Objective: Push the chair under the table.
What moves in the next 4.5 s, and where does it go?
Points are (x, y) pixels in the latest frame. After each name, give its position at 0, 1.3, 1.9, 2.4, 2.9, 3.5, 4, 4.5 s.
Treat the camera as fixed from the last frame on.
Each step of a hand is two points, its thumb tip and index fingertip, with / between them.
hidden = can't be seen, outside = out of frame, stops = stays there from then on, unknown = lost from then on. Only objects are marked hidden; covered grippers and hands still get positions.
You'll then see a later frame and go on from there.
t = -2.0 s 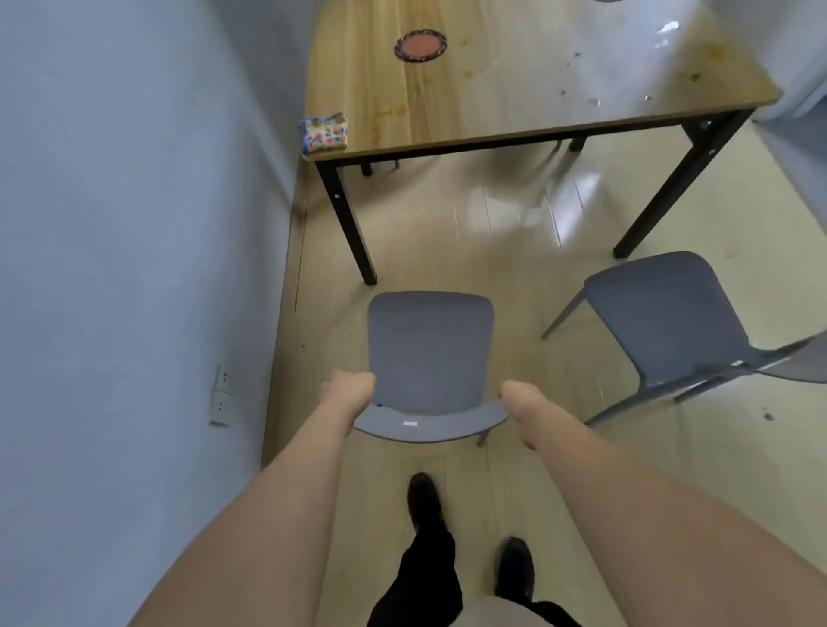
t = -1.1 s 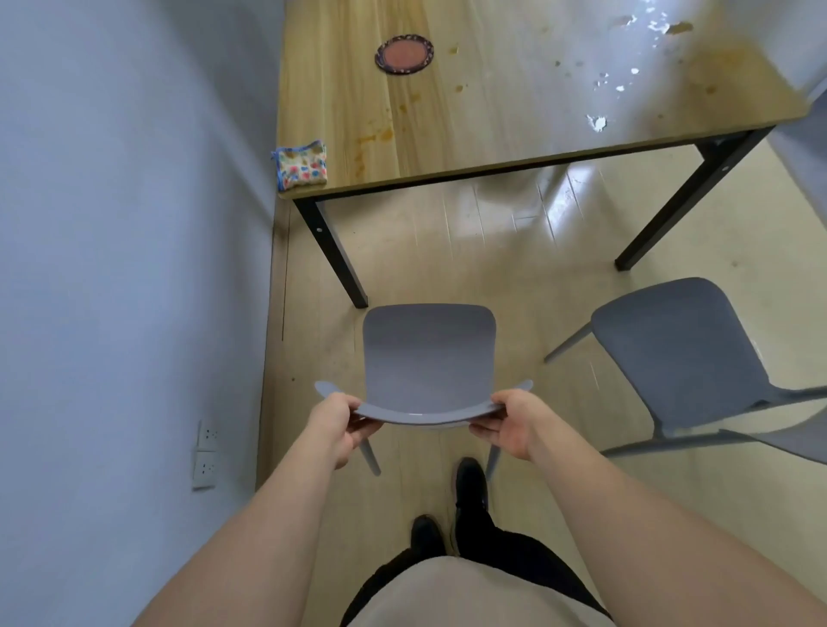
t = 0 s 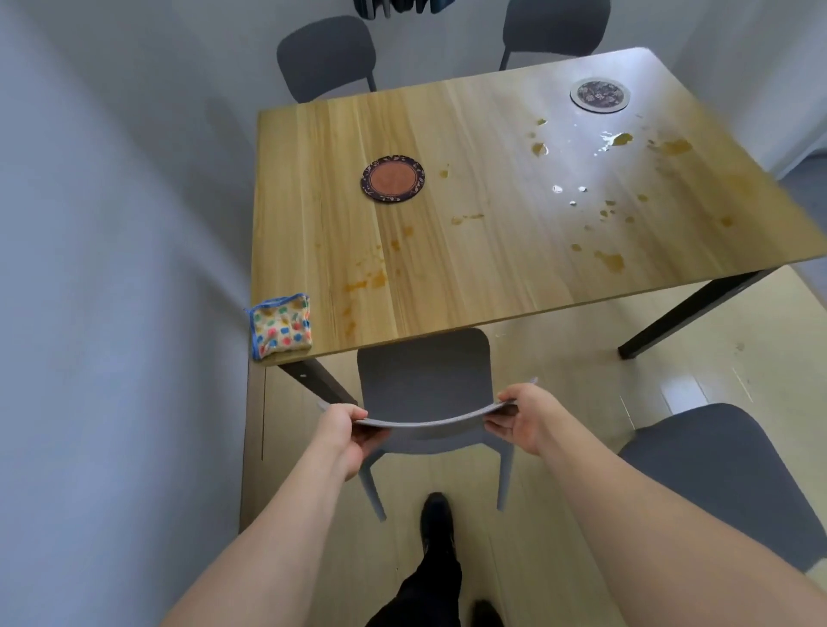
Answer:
gray plastic chair with white sticker: (426, 403) (446, 357) stops
gray plastic chair: (730, 485) (730, 485) (730, 485) (730, 485) (756, 535) (741, 450) (738, 381) (692, 310)
left hand: (368, 420)/(373, 412) (462, 380)/(453, 383) (647, 484)/(635, 486) outside outside outside (811, 382)/(797, 378) (707, 318)/(700, 309)
right hand: (499, 402)/(496, 403) (594, 379)/(584, 382) outside/(798, 482) outside outside outside outside (803, 290)/(784, 290)

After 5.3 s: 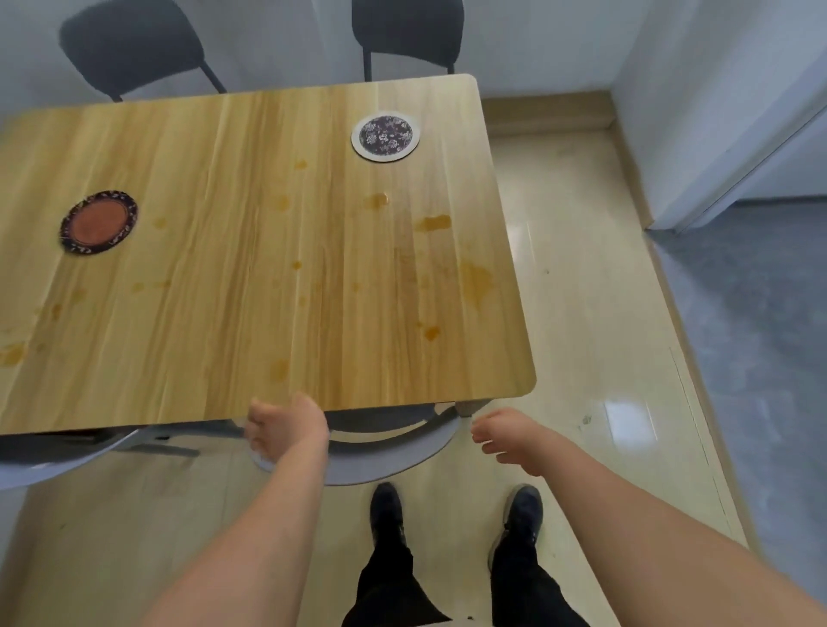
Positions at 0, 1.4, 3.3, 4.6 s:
gray plastic chair: (407, 36) (407, 36) (407, 36) (364, 67)
left hand: (291, 406)/(251, 407) (607, 71)/(589, 71) outside/(423, 6) (389, 7)/(384, 14)
right hand: (474, 428)/(471, 431) (679, 76)/(669, 89) outside (336, 8)/(334, 22)

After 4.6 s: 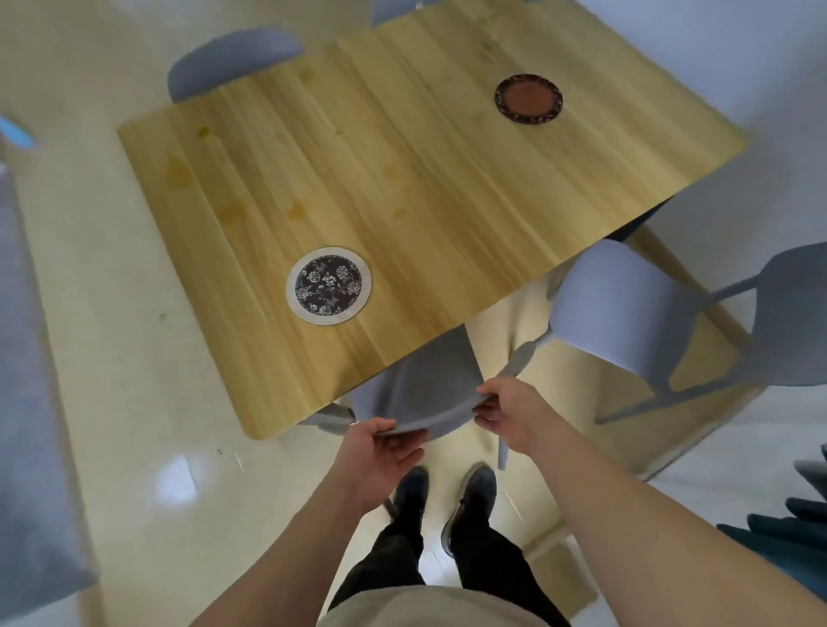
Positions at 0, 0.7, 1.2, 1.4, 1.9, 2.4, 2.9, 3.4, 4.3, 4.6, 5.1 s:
gray plastic chair: (426, 388) (441, 376) (422, 379) (427, 364) stops
gray plastic chair: (672, 321) (672, 321) (672, 321) (672, 321) (672, 321) (666, 291) (640, 265) (645, 262) (624, 251) (629, 252) (619, 258)
left hand: (397, 431)/(404, 425) (424, 391)/(420, 374) (464, 339)/(490, 352) (571, 315)/(570, 328) (798, 327)/(788, 345) (752, 314)/(760, 323) (693, 261)/(690, 263) (661, 251)/(649, 246) (638, 230)/(607, 239) (648, 237)/(636, 231) (650, 240)/(616, 239)
right hand: (478, 393)/(478, 386) (478, 351)/(473, 345) (542, 303)/(534, 302) (648, 287)/(637, 284) outside (811, 270)/(812, 278) (739, 215)/(727, 216) (724, 228)/(713, 225) (685, 219)/(681, 222) (707, 191)/(700, 196) (717, 190)/(698, 196)

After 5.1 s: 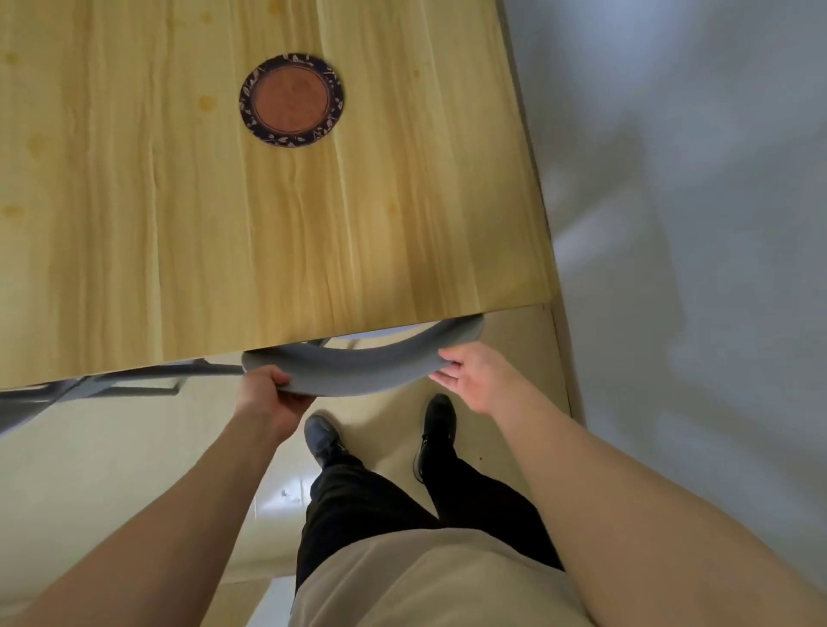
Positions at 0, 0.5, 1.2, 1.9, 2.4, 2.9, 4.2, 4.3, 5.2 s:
gray plastic chair: (52, 398) (52, 398) (52, 398) (52, 398) (52, 398) (34, 407) outside outside outside
gray plastic chair: (362, 362) (394, 352) (410, 339) stops
left hand: (289, 387)/(289, 355) (332, 377)/(330, 351) (328, 371)/(336, 367) outside outside outside outside outside outside
right hand: (438, 356)/(442, 343) (478, 351)/(479, 338) (430, 378)/(434, 386) (92, 429)/(98, 433) (31, 414)/(45, 411) (7, 427)/(39, 416) outside outside outside

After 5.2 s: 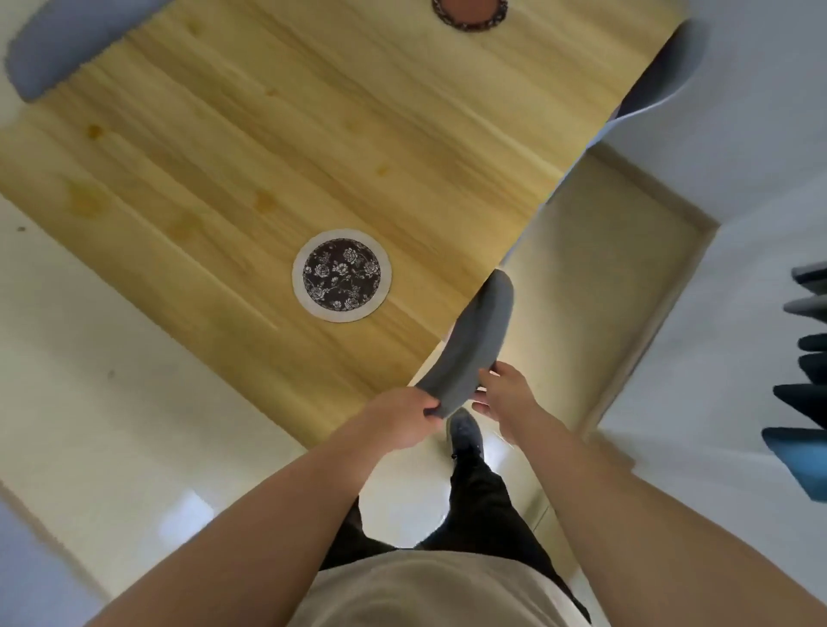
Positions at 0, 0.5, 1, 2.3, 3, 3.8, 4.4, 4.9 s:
gray plastic chair: (75, 36) (75, 36) (75, 36) (75, 36) (75, 36) (94, 29) (68, 35) (48, 38)
gray plastic chair: (470, 344) (469, 375) stops
left hand: (436, 414)/(429, 415) (391, 382)/(401, 360) (282, 315)/(303, 291) (89, 133)/(134, 134) (43, 7)/(90, 15) outside/(137, 6) (105, 16)/(118, 27) (92, 24)/(103, 33)
right hand: (479, 377)/(472, 371) (462, 420)/(480, 398) (322, 382)/(359, 361) (80, 193)/(136, 200) (26, 72)/(68, 93) (29, 60)/(44, 68) outside/(20, 90) outside/(5, 103)

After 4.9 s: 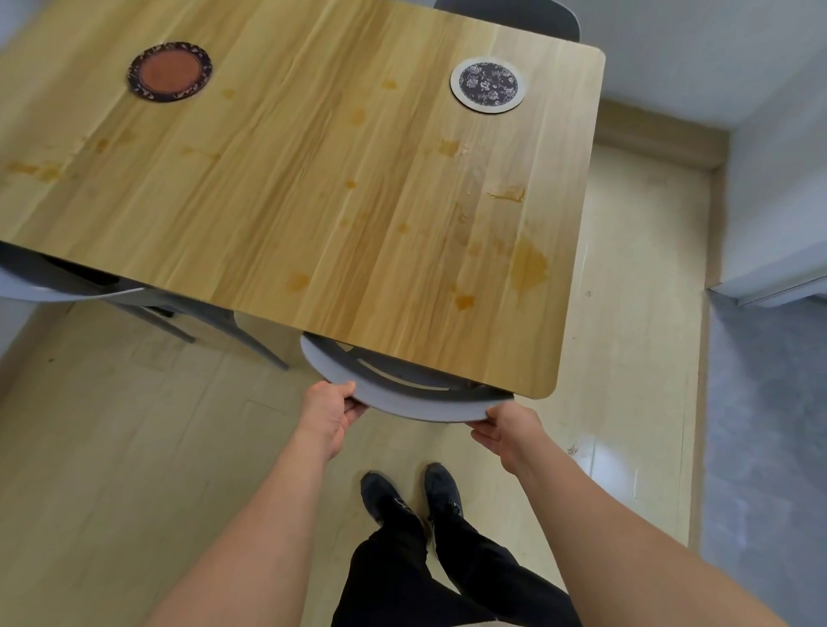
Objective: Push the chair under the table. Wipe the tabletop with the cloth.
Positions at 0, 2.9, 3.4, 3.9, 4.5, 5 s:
gray plastic chair with white sticker: (71, 282) (7, 272) outside outside outside outside
gray plastic chair: (407, 385) (34, 264) (34, 264) (34, 264) (34, 264) hidden
left hand: (352, 387)/(355, 377) outside outside outside outside outside
right hand: (492, 419)/(488, 409) (40, 269)/(106, 287) (1, 253)/(75, 270) outside/(18, 270) outside/(1, 183) (4, 114)/(30, 92)

